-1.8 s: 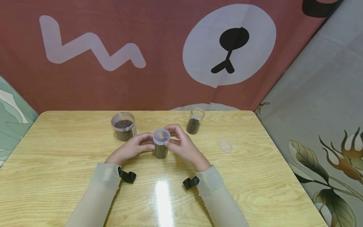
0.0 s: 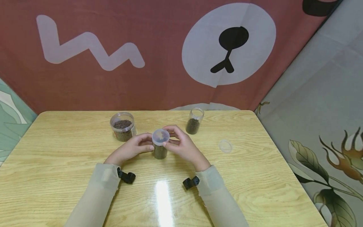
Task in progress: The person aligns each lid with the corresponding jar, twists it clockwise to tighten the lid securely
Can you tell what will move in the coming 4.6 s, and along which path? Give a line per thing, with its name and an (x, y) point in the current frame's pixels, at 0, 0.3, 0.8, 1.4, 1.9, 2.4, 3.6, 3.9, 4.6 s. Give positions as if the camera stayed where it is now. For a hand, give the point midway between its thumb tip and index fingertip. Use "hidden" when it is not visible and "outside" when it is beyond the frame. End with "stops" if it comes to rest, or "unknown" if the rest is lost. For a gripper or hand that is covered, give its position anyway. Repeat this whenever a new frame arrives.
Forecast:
tall clear jar with dark contents: (161, 149) (160, 149) (161, 149) (160, 149) (161, 148) (160, 144) (158, 133) (157, 131) (156, 129)
round translucent plastic lid: (161, 136) (161, 136) (161, 136) (161, 136) (161, 134) (161, 131) (157, 119) (157, 117) (156, 115)
left hand: (158, 144) (158, 143) (158, 143) (158, 143) (157, 141) (157, 137) (152, 126) (151, 125) (151, 123)
right hand: (164, 136) (164, 137) (165, 136) (166, 141) (166, 141) (166, 137) (162, 125) (162, 124) (161, 121)

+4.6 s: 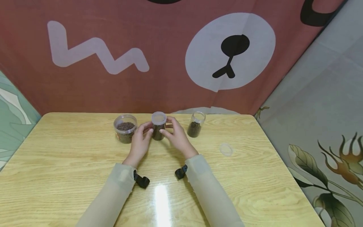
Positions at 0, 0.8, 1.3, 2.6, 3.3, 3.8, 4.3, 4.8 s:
left hand: (153, 126) (154, 125) (156, 126) (188, 123) (192, 121) (196, 121) stops
right hand: (163, 123) (166, 122) (175, 120) (219, 123) (222, 138) (224, 142) (223, 143) (222, 145)

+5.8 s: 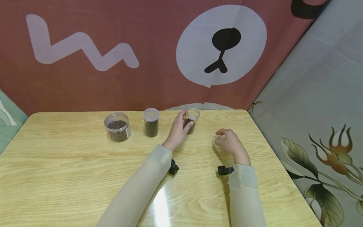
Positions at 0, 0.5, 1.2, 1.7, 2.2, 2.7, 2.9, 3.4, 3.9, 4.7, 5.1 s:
tall clear jar with dark contents: (191, 123) (191, 125) (189, 131) (186, 136) (184, 139) (182, 142) (182, 143) (180, 144) stops
round translucent plastic lid: (218, 140) (218, 139) (217, 131) (215, 129) (212, 127) (210, 126) (208, 124) (204, 123) (195, 126) (184, 131) (183, 133)
left hand: (191, 115) (192, 117) (189, 123) (187, 127) (185, 131) (183, 134) (183, 134) (180, 137) (179, 138) stops
right hand: (218, 136) (217, 135) (216, 126) (216, 124) (214, 124) (214, 124) (212, 125) (208, 127) (199, 132) (190, 136) (188, 137)

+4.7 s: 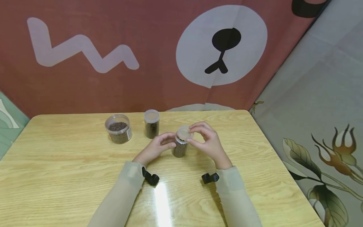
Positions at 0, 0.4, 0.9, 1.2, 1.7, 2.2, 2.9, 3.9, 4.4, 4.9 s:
right hand: (190, 137) (188, 138) (188, 139) (188, 140) (187, 141) (187, 140) (184, 134) stops

